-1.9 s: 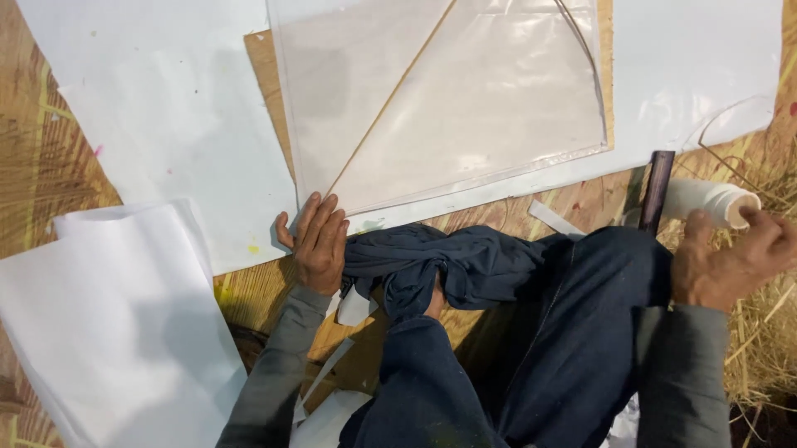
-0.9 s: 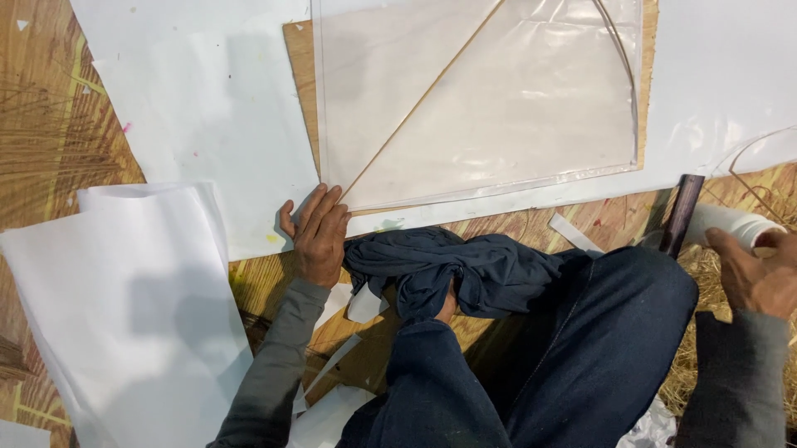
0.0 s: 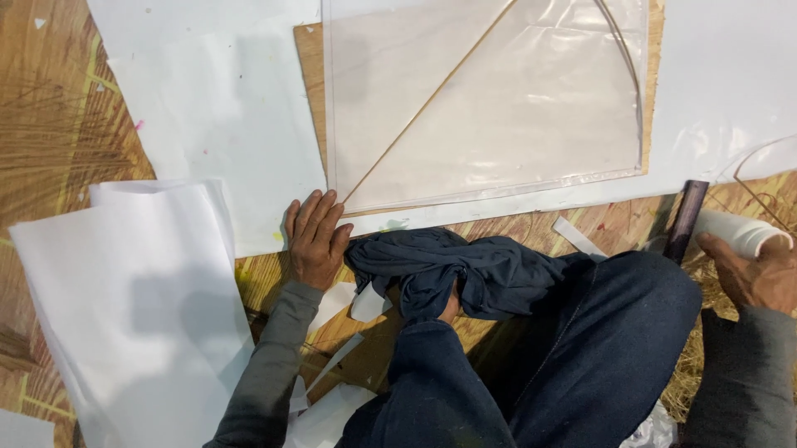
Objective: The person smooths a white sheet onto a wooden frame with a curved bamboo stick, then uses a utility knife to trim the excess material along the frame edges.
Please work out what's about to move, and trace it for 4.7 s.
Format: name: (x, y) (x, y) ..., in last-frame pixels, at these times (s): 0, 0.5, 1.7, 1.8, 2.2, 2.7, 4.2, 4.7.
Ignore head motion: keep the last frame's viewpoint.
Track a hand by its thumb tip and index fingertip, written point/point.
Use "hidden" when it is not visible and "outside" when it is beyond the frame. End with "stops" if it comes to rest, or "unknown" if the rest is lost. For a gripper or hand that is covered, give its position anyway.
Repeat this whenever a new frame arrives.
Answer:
right hand: (706, 236)/(754, 256) (762, 246)/(774, 280) (370, 246)/(358, 209) (369, 244)/(359, 208) (381, 242)/(376, 209) (400, 240)/(411, 205) (446, 230)/(464, 195) (409, 238)/(422, 200)

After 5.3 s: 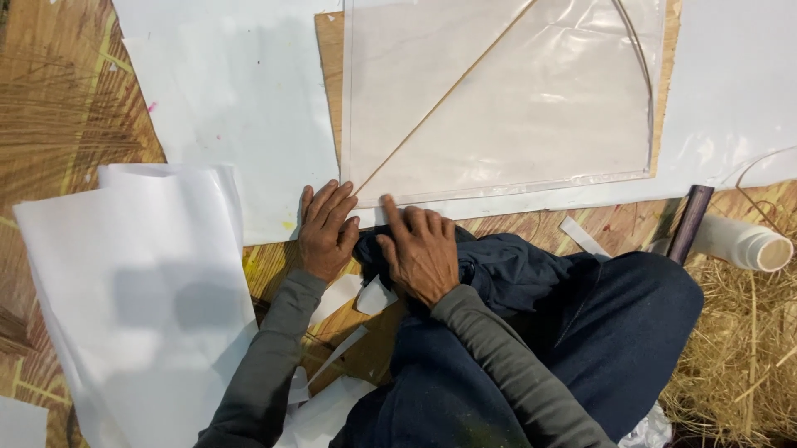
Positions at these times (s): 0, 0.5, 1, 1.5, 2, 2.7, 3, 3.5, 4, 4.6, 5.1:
translucent white kite sheet with bamboo sticks: (494, 93) (494, 93) (494, 93) (494, 93) (494, 93) (497, 82) (501, 79) (526, 68) (525, 74) stops
left hand: (357, 216)/(358, 198) (356, 216)/(358, 197) (357, 216)/(357, 198) (357, 216)/(359, 198) (353, 213)/(357, 200) (356, 204)/(356, 204) (365, 201)/(362, 202) (405, 187)/(404, 197) (399, 193)/(398, 201) (389, 191)/(393, 179) (412, 172)/(423, 148)
right hand: (377, 238)/(385, 198) (446, 232)/(454, 196) (464, 225)/(477, 190) (560, 205)/(591, 180) (593, 203)/(623, 184) (629, 203)/(678, 186) (664, 206)/(731, 188) (729, 243)/(759, 265) (724, 235)/(760, 253) (764, 239)/(793, 265) (431, 226)/(437, 181)

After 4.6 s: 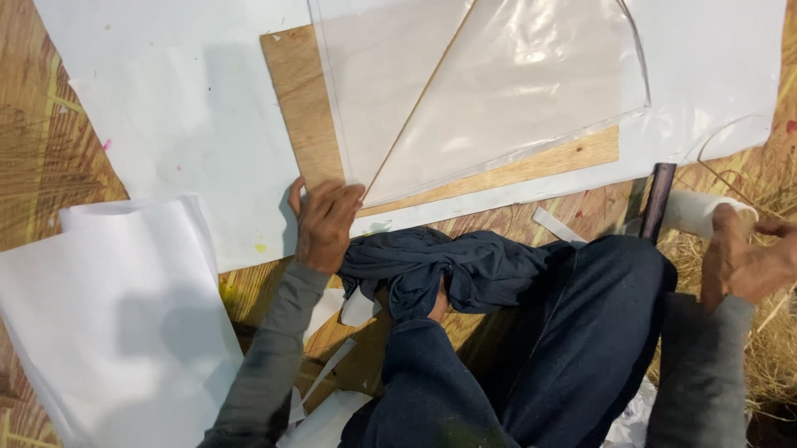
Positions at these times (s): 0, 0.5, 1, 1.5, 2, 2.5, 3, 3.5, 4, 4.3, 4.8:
left hand: (358, 201)/(359, 189) (378, 180)/(386, 155) (377, 180)/(382, 156) (378, 180)/(381, 157) (376, 181)/(382, 158) (376, 181)/(381, 159) (376, 181)/(382, 156) (376, 182)/(382, 158) (377, 183)/(381, 158) (374, 181)/(374, 150) (376, 183)/(374, 153)
right hand: (728, 208)/(757, 231) (401, 232)/(401, 187) (366, 245)/(362, 208) (357, 244)/(356, 206) (364, 239)/(369, 205) (362, 234)/(381, 198) (348, 244)/(360, 209) (345, 251)/(348, 212) (547, 170)/(564, 145) (669, 117)/(695, 99) (651, 100)/(654, 94)

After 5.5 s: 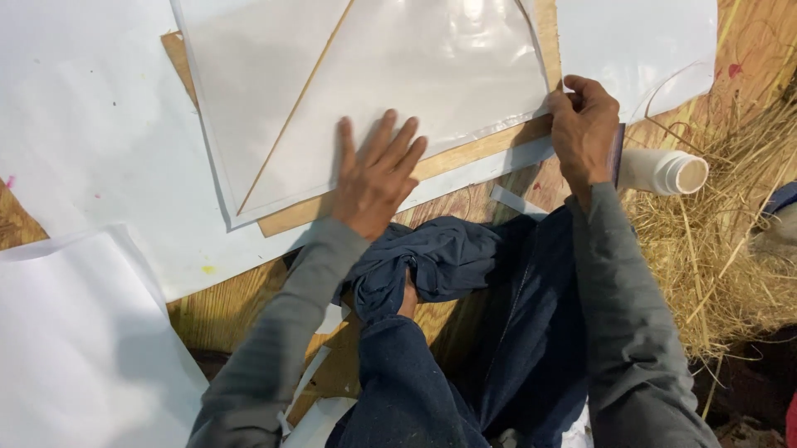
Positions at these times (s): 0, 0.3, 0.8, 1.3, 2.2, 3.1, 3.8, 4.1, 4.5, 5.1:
left hand: (409, 180)/(424, 137) (426, 158)/(437, 127) (428, 151)/(426, 146) (427, 149)/(424, 143) (416, 149)/(413, 147) (405, 145)/(407, 138) (404, 140)/(404, 127) (403, 142)/(404, 130) (369, 183)/(351, 152) (336, 174)/(333, 159)
right hand: (557, 93)/(562, 79) (556, 93)/(564, 77) (560, 96)/(572, 78) (516, 125)/(543, 73) (553, 103)/(563, 79) (536, 103)/(579, 74) (484, 157)/(484, 118) (468, 164)/(462, 128) (435, 183)/(412, 150) (411, 195)/(393, 163)

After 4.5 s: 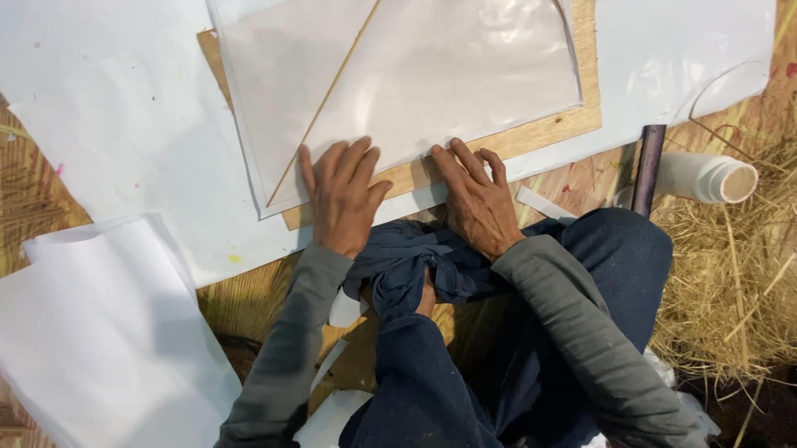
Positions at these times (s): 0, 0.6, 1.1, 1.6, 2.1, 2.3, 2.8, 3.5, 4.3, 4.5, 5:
left hand: (391, 181)/(374, 150) (359, 171)/(356, 156) (361, 184)/(345, 160) (296, 197)/(290, 184) (285, 191)/(290, 183) (286, 194)/(290, 184) (280, 193)/(284, 179) (343, 228)/(304, 190) (406, 215)/(370, 167) (403, 215)/(371, 166) (372, 216)/(324, 170)
right hand: (457, 183)/(435, 149) (433, 195)/(415, 162) (424, 200)/(416, 161) (426, 200)/(417, 163) (424, 199)/(423, 157) (401, 191)/(411, 145) (335, 171)/(360, 120) (334, 169)/(358, 121) (385, 152)/(445, 101) (372, 166)/(423, 112) (430, 124)/(500, 79)

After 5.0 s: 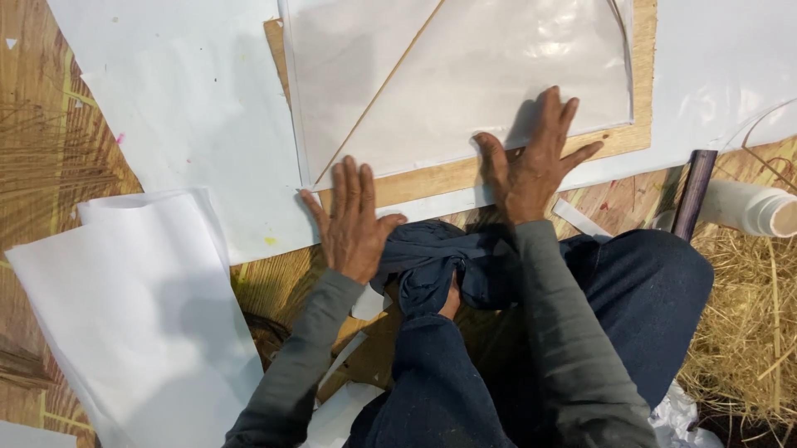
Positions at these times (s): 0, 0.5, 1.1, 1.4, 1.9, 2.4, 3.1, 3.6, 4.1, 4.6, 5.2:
left hand: (406, 214)/(366, 164) (431, 223)/(399, 165) (434, 218)/(398, 163) (397, 223)/(354, 177) (391, 221)/(347, 177) (394, 219)/(348, 179) (396, 218)/(348, 176) (366, 201)/(321, 168) (328, 186)/(284, 168) (330, 185)/(285, 162) (331, 184)/(296, 166)
right hand: (475, 129)/(552, 90) (407, 123)/(435, 78) (623, 43)/outside (617, 44)/outside (332, 133)/(346, 74) (582, 58)/outside (616, 50)/outside (613, 39)/outside (614, 35)/outside (617, 32)/outside (599, 38)/outside

